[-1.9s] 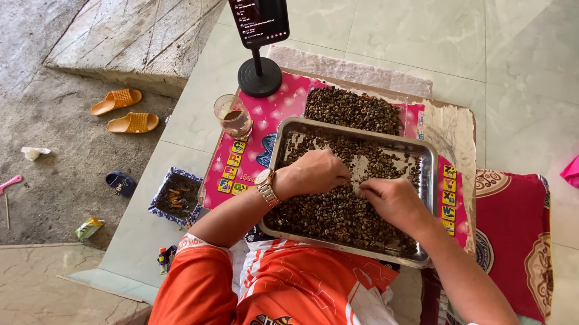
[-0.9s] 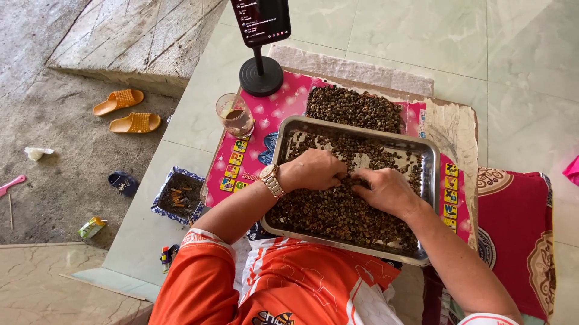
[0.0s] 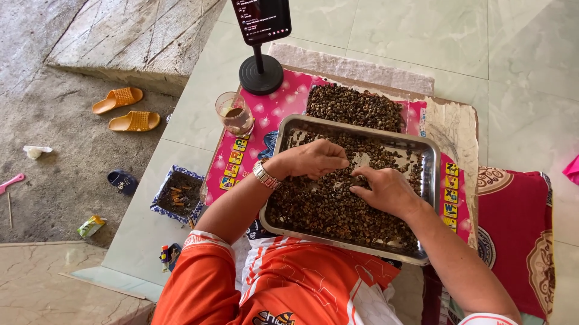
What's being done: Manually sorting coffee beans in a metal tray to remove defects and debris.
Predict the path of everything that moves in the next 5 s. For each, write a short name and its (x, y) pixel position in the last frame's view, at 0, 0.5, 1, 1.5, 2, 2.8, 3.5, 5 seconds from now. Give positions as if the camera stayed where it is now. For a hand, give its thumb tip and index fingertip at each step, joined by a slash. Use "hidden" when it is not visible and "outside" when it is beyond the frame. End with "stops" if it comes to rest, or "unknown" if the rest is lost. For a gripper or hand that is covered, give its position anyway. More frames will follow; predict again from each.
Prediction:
left hand: (344, 162)/(337, 169) (341, 180)/(344, 164) (334, 143)/(337, 152) (346, 167)/(337, 174) (338, 175)/(339, 167) (343, 189)/(334, 184) (336, 197)/(337, 192) (338, 187)/(341, 181)
right hand: (355, 188)/(356, 175) (375, 165)/(374, 169) (349, 182)/(355, 167) (369, 174)/(365, 178) (350, 182)/(352, 171) (382, 164)/(376, 167) (346, 203)/(349, 188) (364, 174)/(363, 175)

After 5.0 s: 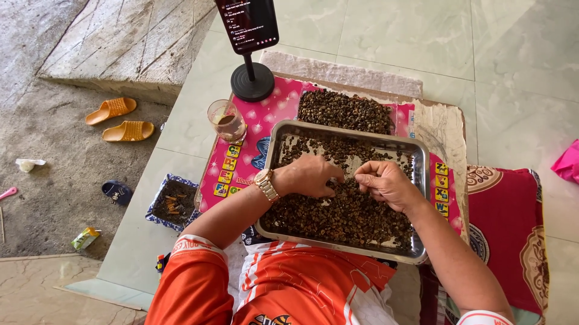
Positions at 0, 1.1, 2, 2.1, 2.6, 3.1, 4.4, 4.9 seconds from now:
left hand: (333, 189)/(335, 182) (336, 197)/(328, 194) (331, 204)/(333, 201) (331, 198)/(327, 199) (336, 159)/(331, 164) (335, 191)/(335, 184) (331, 177)/(325, 180) (337, 164)/(328, 171)
right hand: (358, 175)/(357, 177) (348, 200)/(351, 196) (364, 171)/(362, 178) (356, 177)/(355, 183) (347, 200)/(348, 187) (348, 197)/(351, 193) (349, 199)/(350, 196) (341, 213)/(338, 201)

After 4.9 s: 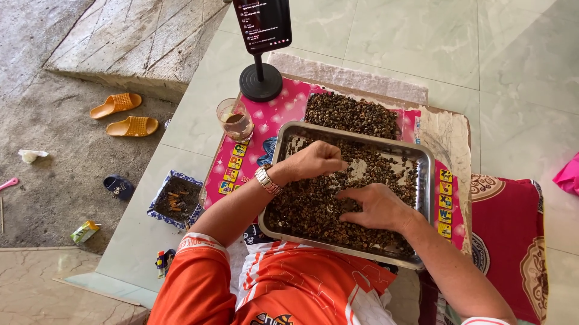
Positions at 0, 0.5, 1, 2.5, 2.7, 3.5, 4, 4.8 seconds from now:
left hand: (342, 166)/(332, 172) (331, 203)/(328, 197) (349, 181)/(330, 182) (337, 187)/(338, 187) (338, 175)/(343, 171) (335, 188)/(332, 185) (338, 176)/(337, 185) (331, 196)/(334, 190)
right hand: (342, 214)/(340, 202) (347, 200)/(346, 200) (382, 139)/(382, 142) (350, 192)/(349, 190) (354, 183)/(356, 183) (348, 195)/(350, 186) (351, 190)/(350, 191) (351, 197)/(350, 191)

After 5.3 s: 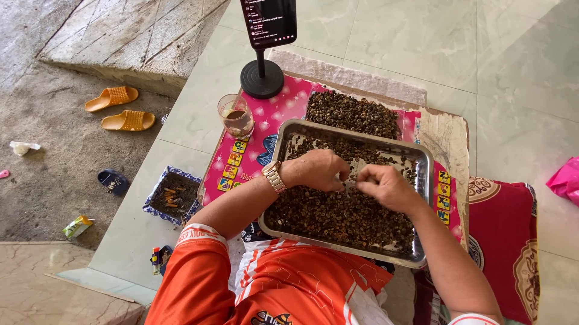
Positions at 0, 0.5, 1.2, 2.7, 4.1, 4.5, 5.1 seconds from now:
left hand: (339, 190)/(338, 183) (343, 197)/(336, 193) (343, 149)/(338, 159) (345, 176)/(338, 176) (339, 201)/(340, 196) (334, 202)/(329, 198) (349, 171)/(335, 174)
right hand: (361, 185)/(357, 186) (394, 176)/(389, 173) (348, 209)/(347, 196) (345, 204)/(344, 193) (351, 189)/(351, 191) (345, 212)/(347, 208) (376, 171)/(370, 180)

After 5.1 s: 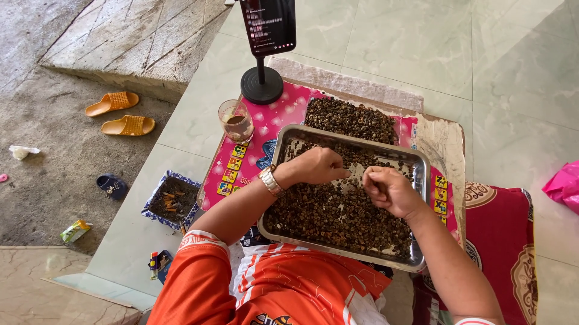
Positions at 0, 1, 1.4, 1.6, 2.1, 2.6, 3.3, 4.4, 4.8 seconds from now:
left hand: (347, 175)/(333, 177) (337, 184)/(333, 179) (331, 193)/(330, 191) (332, 200)/(330, 195) (333, 220)/(341, 210) (346, 158)/(349, 168) (339, 196)/(343, 187) (348, 179)/(339, 180) (332, 217)/(337, 208)
right hand: (374, 174)/(368, 184) (342, 206)/(346, 202) (337, 216)/(339, 212) (338, 206)/(339, 208) (379, 160)/(377, 183) (347, 188)/(350, 182) (358, 183)/(354, 191) (340, 205)/(345, 202) (383, 167)/(381, 175)

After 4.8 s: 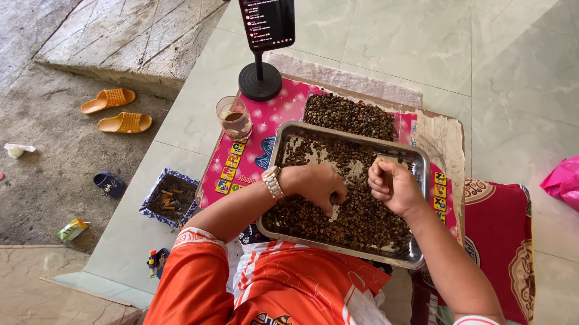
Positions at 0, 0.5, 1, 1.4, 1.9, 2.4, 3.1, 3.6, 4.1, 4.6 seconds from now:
loose brown coffee beans: (332, 215) (332, 215) (332, 209) (335, 206) (338, 195) (340, 189) (342, 191) (337, 197) stops
left hand: (331, 215)/(336, 205) (342, 161)/(344, 165) (322, 196)/(313, 182) (304, 226)/(289, 206) (340, 179)/(327, 169) (367, 69)/(367, 85) (331, 180)/(344, 163) (344, 173)/(348, 169) (338, 168)/(339, 167) (340, 180)/(336, 177)
right hand: (381, 164)/(379, 172) (351, 179)/(355, 176) (352, 207)/(360, 202) (353, 225)/(368, 217) (360, 173)/(369, 175) (387, 81)/(369, 86) (349, 183)/(352, 164) (352, 174)/(349, 173) (352, 169)/(350, 164) (354, 167)/(351, 166)

